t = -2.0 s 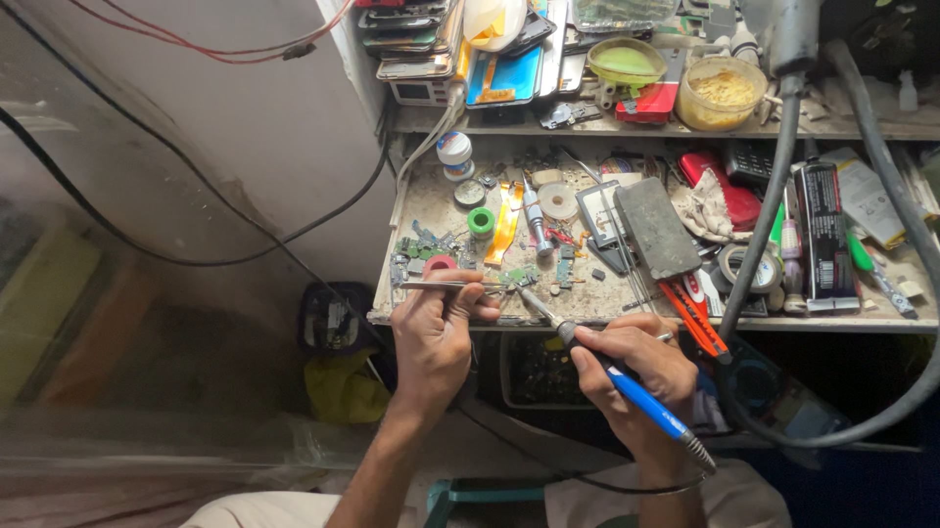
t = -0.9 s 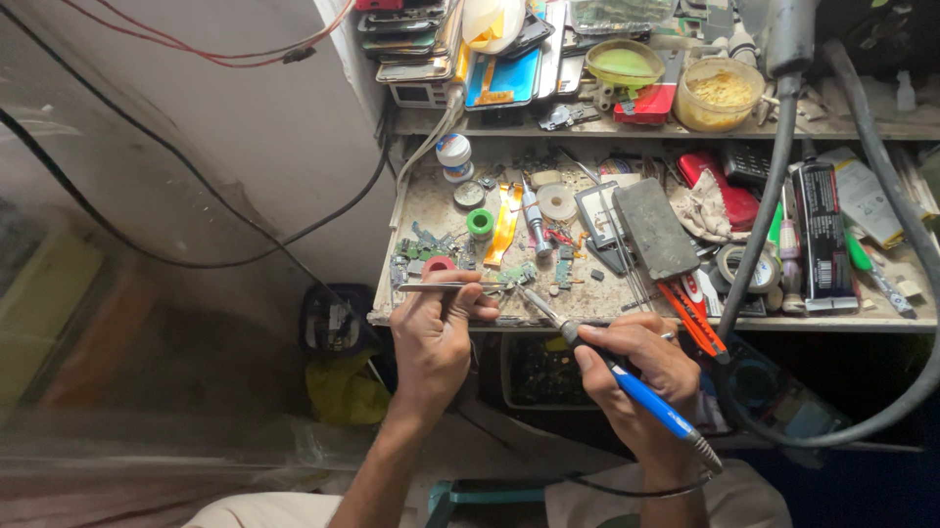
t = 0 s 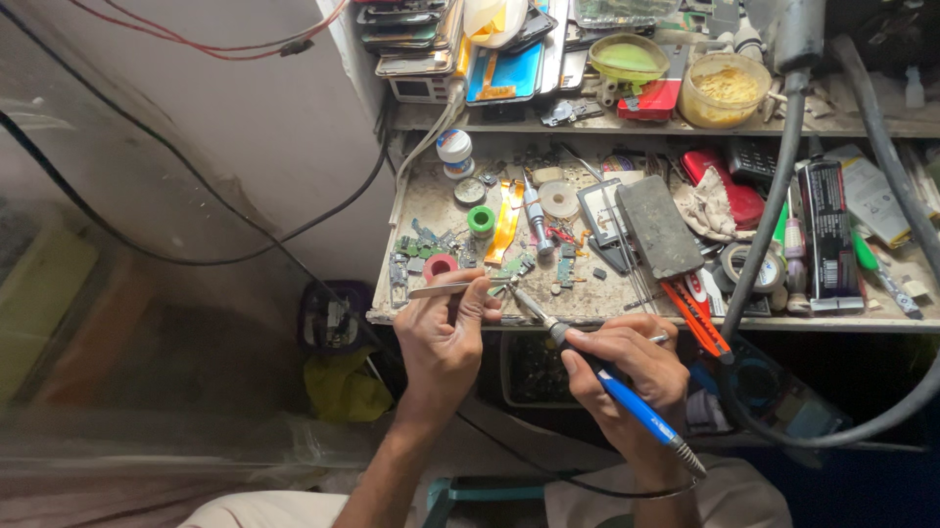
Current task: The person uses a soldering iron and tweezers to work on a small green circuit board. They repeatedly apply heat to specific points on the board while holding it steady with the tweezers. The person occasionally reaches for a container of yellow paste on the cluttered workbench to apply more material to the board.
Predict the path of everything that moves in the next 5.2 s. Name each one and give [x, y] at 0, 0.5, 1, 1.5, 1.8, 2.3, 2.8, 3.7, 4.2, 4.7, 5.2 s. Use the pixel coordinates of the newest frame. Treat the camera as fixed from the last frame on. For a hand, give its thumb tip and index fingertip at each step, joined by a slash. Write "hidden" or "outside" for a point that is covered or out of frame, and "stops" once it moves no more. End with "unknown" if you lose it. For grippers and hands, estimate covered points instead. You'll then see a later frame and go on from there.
blue-handled soldering iron: [609, 384] [610, 386] [609, 389] [616, 391] [634, 394] [640, 394] [643, 393] [658, 390] [657, 390] [651, 393] [646, 391]
metal tweezers: [461, 286] [462, 288] [465, 293] [465, 290] [463, 291] [462, 299] [454, 294] [502, 235] [467, 254] [447, 270] [473, 285]
small green circuit board: [511, 270] [515, 269] [515, 272] [514, 270] [514, 272] [516, 279] [521, 282] [520, 286] [525, 301] stops
left hand: [484, 282]/[486, 275] [485, 284]/[483, 271] [491, 291]/[491, 278] [488, 285]/[486, 276] [490, 289]/[486, 273] [484, 298]/[474, 286] [485, 298]/[479, 291] [520, 251]/[515, 237] [489, 259]/[480, 248] [476, 270]/[462, 260] [491, 296]/[481, 271]
right hand: [566, 356]/[574, 336] [568, 358]/[573, 341] [567, 360]/[572, 342] [573, 363]/[577, 347] [595, 364]/[601, 347] [603, 364]/[609, 348] [606, 365]/[614, 347] [623, 360]/[631, 341] [622, 361]/[630, 343] [615, 362]/[622, 341] [609, 363]/[616, 342]

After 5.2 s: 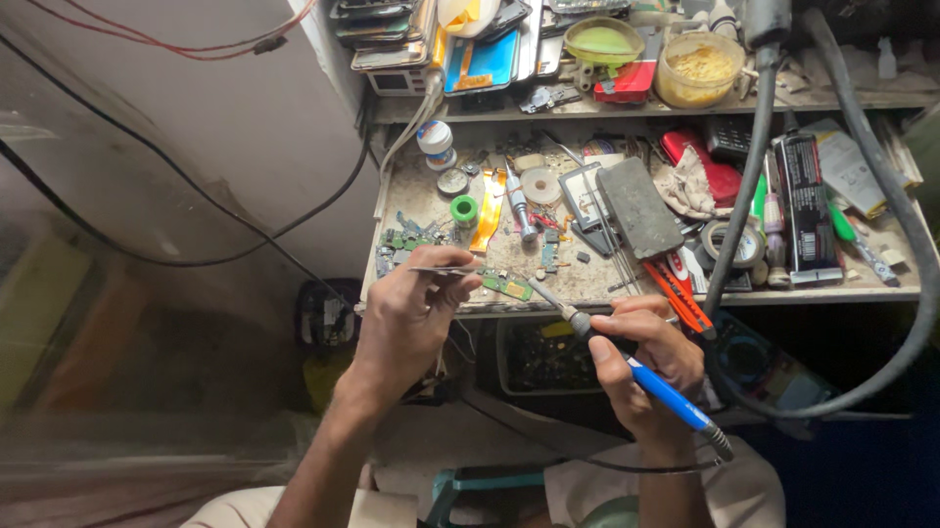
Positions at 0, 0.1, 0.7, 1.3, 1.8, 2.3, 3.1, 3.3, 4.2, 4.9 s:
blue-handled soldering iron: [632, 368] [631, 367] [621, 373] [620, 372] [618, 374] [611, 368] [609, 365] [608, 367] [610, 367] [618, 367]
metal tweezers: [457, 271] [465, 269] [460, 252] [458, 258] [457, 253] [457, 273] [452, 272] stops
left hand: [475, 281]/[464, 258] [482, 282]/[470, 258] [480, 260]/[480, 254] [479, 269]/[476, 246] [472, 261]/[477, 253] [476, 276]/[475, 260] [474, 273]/[470, 260] stops
right hand: [595, 343]/[601, 322] [596, 342]/[602, 322] [583, 343]/[589, 322] [585, 341]/[590, 324] [583, 341]/[588, 324] [575, 335]/[583, 319] [569, 332]/[579, 319] [567, 336]/[574, 318] [568, 337]/[575, 317] [575, 335]/[584, 316]

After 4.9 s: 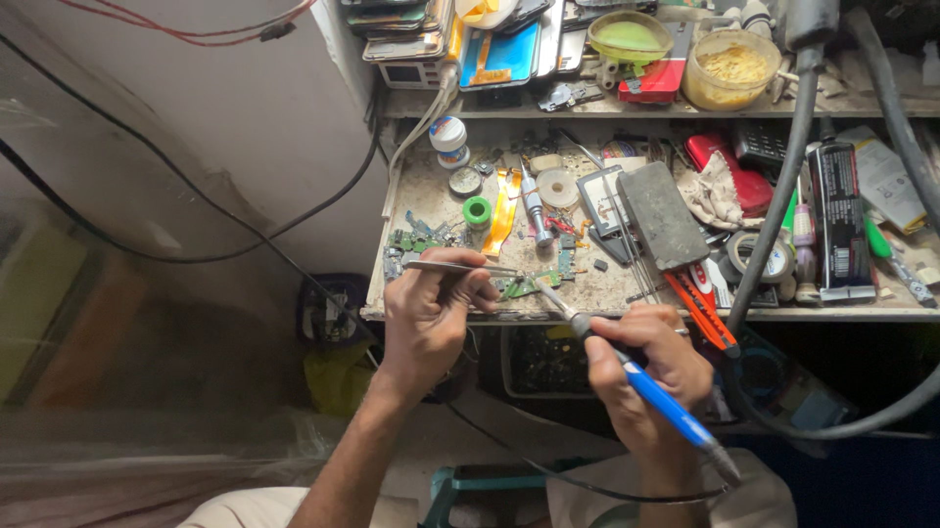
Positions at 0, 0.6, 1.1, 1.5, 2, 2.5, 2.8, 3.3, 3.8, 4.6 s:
blue-handled soldering iron: [636, 378] [660, 384] [682, 381] [683, 381] [690, 383] [697, 388] [701, 390] [695, 386] [663, 358] [636, 360]
metal tweezers: [461, 268] [459, 261] [504, 278] [496, 269] [509, 276] [519, 259] [512, 278] [517, 262] [415, 301] [459, 316]
small green circuit board: [532, 285] [532, 285] [532, 285] [529, 276] [525, 282] [530, 280] [536, 290] [542, 266] [528, 267] [528, 267]
left hand: [481, 273]/[481, 262] [482, 266]/[475, 248] [499, 291]/[496, 283] [508, 286]/[482, 282] [519, 294]/[497, 289] [502, 271]/[518, 250] [511, 294]/[490, 292] [520, 284]/[493, 283] [442, 311]/[453, 298] [489, 301]/[477, 283]
right hand: [592, 342]/[601, 324] [622, 349]/[627, 329] [648, 347]/[659, 324] [649, 350]/[657, 324] [651, 351]/[661, 326] [663, 354]/[672, 331] [664, 356]/[673, 332] [662, 353]/[667, 333] [628, 334]/[635, 317] [620, 344]/[624, 332]

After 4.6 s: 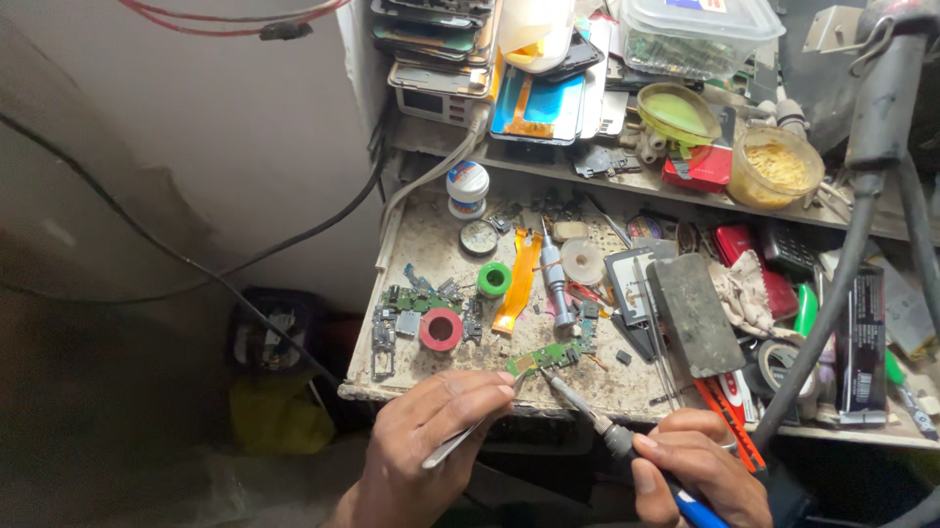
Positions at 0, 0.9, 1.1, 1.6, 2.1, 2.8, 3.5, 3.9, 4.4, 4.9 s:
blue-handled soldering iron: [658, 477] [667, 482] [666, 484] [670, 480] [680, 488] stops
right hand: [637, 452]/[646, 442] [646, 454]/[652, 438] [646, 453]/[652, 437] [650, 448]/[655, 431] [654, 457]/[675, 448] [646, 450]/[665, 451] stops

